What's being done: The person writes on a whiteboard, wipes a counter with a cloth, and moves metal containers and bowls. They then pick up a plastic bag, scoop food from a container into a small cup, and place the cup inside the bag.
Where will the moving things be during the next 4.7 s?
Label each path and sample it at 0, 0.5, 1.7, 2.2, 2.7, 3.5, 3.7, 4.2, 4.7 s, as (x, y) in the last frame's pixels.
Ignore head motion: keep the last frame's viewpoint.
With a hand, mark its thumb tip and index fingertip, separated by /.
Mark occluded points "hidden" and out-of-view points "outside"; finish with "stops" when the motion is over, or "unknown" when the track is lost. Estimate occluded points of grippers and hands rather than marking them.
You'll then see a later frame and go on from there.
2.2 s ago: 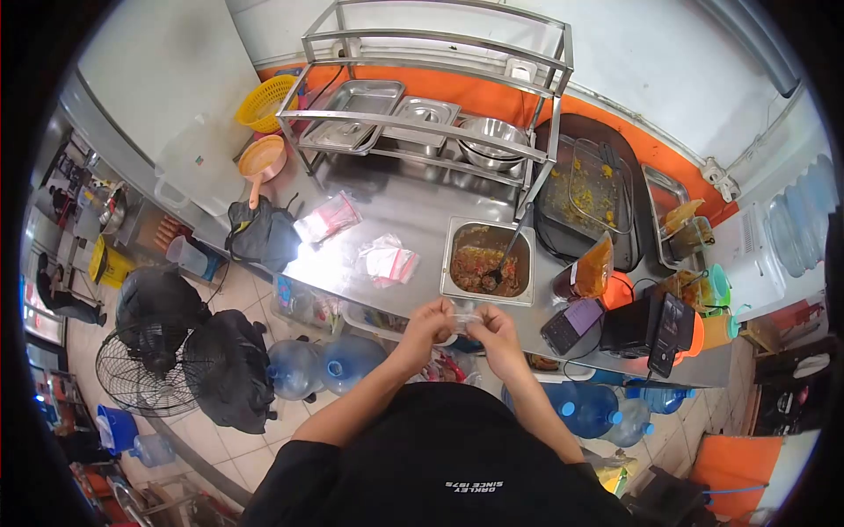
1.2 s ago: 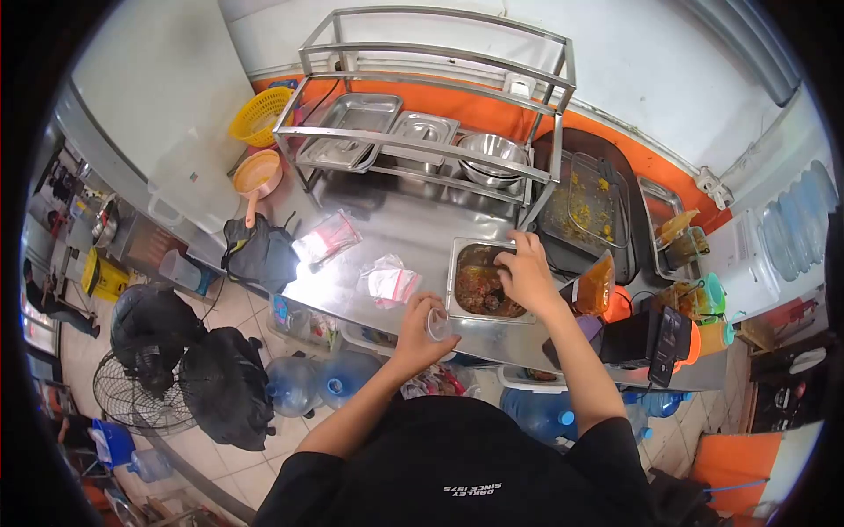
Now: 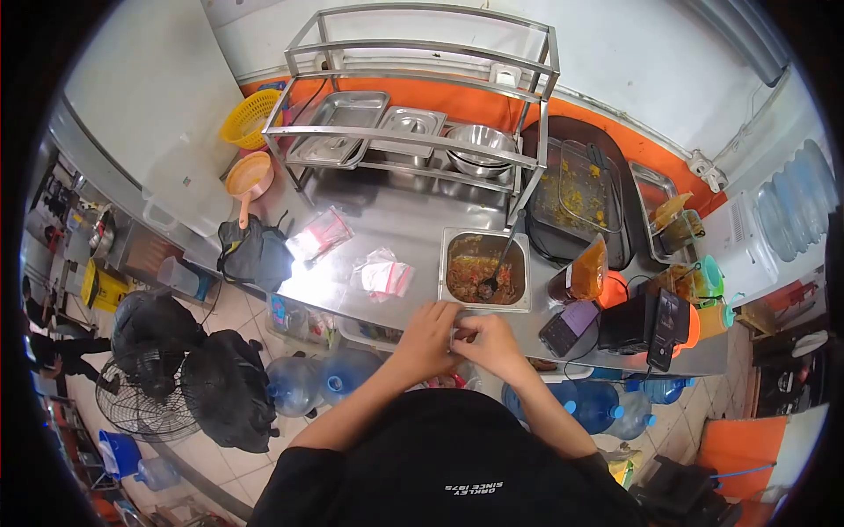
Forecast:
small clear zip bag: (460, 331) (421, 299) (438, 335) (434, 335) (430, 334) stops
steel pan of chili relish: (484, 270) (484, 270) (485, 299) stops
dark metal serving spoon: (498, 267) (497, 281) (470, 289) (477, 295) (501, 322) (487, 290) (474, 313) (476, 321) (479, 298)
left hand: (461, 333)/(457, 311) (443, 302)/(431, 292) (455, 342)/(446, 314) (452, 343)/(445, 313) (447, 343)/(441, 314) stops
right hand: (457, 337)/(455, 326) (508, 257)/(509, 255) (483, 303)/(484, 303) (485, 303)/(487, 304) (478, 318)/(479, 321) (487, 303)/(487, 304) (488, 313)/(489, 317) (496, 315)/(493, 314) (495, 309)/(494, 308)

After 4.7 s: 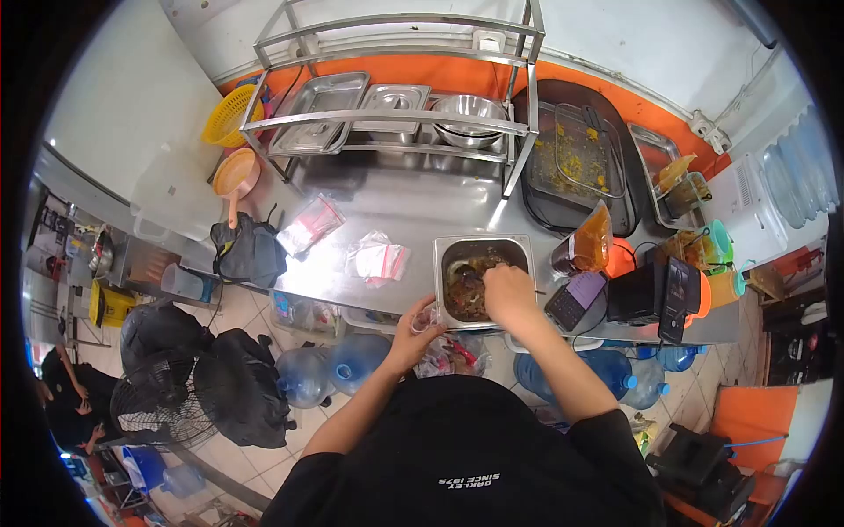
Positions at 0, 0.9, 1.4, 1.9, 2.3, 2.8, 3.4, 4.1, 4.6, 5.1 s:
small clear zip bag: (425, 318) (426, 317) (427, 313) (392, 277) (418, 254) (455, 252) (499, 271) (467, 260) (458, 270) (479, 284)
dark metal serving spoon: (477, 277) (478, 302) (478, 291) (499, 281) (508, 280) (522, 282) (522, 270) (502, 263) (487, 271) hidden
left hand: (443, 325)/(438, 293) (444, 322)/(438, 292) (446, 319)/(439, 288) (419, 276)/(410, 267) (442, 259)/(435, 251) (453, 255)/(458, 239) (501, 283)/(505, 261) (481, 267)/(471, 248) (482, 274)/(460, 255) (452, 271)/(456, 263)
right hand: (494, 287)/(494, 286) (495, 303)/(493, 303) (495, 298)/(485, 294) (521, 286)/(519, 281) (526, 282)/(525, 278) (544, 284)/(542, 282) (531, 270)/(539, 263) (526, 270)/(537, 273) (490, 285)/(492, 283) (498, 282)/(495, 280)

